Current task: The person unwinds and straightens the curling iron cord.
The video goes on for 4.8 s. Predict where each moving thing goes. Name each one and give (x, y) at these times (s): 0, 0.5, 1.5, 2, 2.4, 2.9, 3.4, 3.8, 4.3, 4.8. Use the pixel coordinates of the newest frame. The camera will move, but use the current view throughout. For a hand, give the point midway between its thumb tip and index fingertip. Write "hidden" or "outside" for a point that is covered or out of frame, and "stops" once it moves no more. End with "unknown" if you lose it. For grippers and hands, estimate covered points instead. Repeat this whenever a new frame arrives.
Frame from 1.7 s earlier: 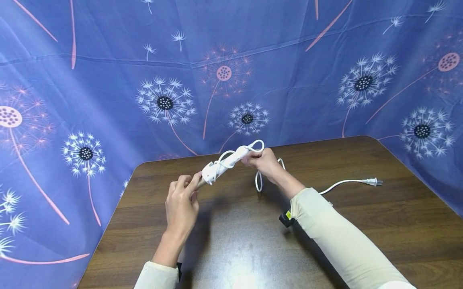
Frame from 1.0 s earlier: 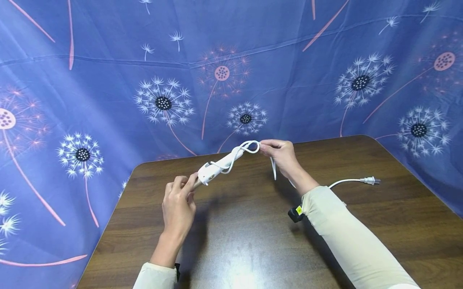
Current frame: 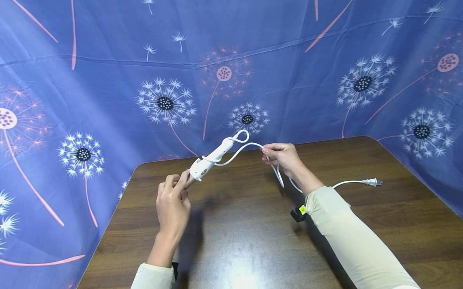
white curling iron with cord: (204, 165) (215, 176) (188, 172) (182, 164) (186, 163) (196, 165) (208, 166) (209, 165) (207, 169) (211, 177)
left hand: (190, 182) (200, 189) (175, 188) (170, 182) (172, 181) (182, 181) (193, 183) (195, 181) (192, 185) (193, 191)
right hand: (267, 149) (274, 141) (280, 142) (270, 155) (266, 164) (256, 157) (240, 165) (238, 172) (253, 157) (269, 135)

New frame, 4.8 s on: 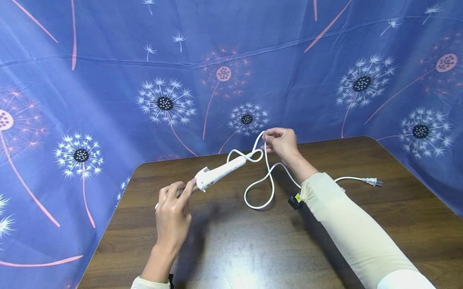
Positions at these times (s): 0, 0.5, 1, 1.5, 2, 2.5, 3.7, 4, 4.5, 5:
white curling iron with cord: (210, 177) (195, 179) (173, 180) (155, 186) (153, 191) (147, 195) (141, 197) (142, 197) (138, 197) (136, 199)
left hand: (192, 190) (180, 193) (159, 197) (144, 203) (140, 208) (134, 212) (132, 215) (133, 215) (130, 216) (128, 217)
right hand: (268, 135) (277, 129) (285, 128) (291, 128) (296, 123) (303, 119) (283, 144) (279, 146) (279, 147) (289, 148)

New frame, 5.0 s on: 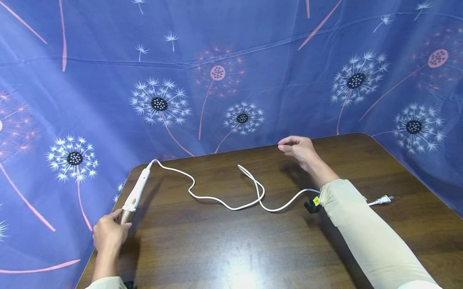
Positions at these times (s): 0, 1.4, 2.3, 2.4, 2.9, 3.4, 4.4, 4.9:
white curling iron with cord: (133, 200) (128, 209) stops
left hand: (126, 218) (121, 227) (120, 229) stops
right hand: (284, 146) (294, 148) (295, 151) (295, 151) (293, 159) (289, 173) (293, 196) (298, 195)

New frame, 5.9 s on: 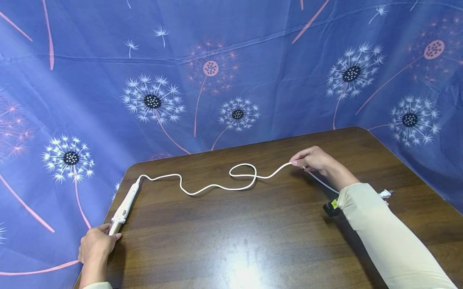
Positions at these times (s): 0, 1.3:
right hand: (297, 164) (340, 137)

